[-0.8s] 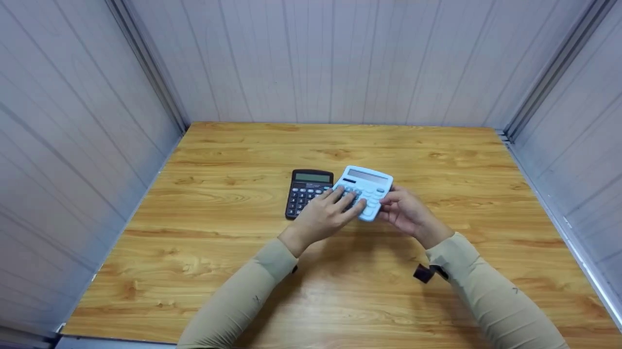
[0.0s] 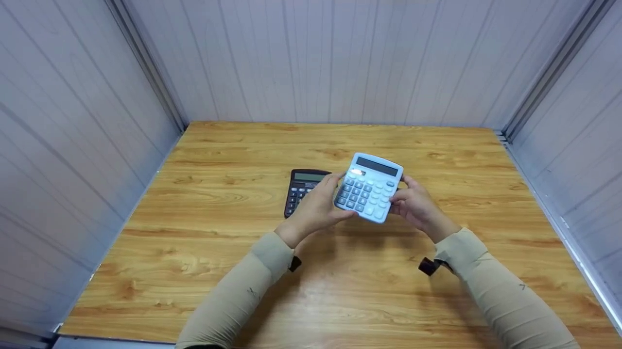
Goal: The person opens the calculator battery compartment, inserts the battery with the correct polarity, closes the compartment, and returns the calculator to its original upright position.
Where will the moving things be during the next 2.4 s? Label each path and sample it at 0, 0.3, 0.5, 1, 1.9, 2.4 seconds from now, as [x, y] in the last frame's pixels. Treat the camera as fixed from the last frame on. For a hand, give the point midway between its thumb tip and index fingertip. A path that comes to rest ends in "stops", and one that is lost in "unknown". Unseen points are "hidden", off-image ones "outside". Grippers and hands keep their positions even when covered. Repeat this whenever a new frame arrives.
left hand: [348, 191] [347, 194] [349, 196] [350, 198] [352, 209] [354, 214]

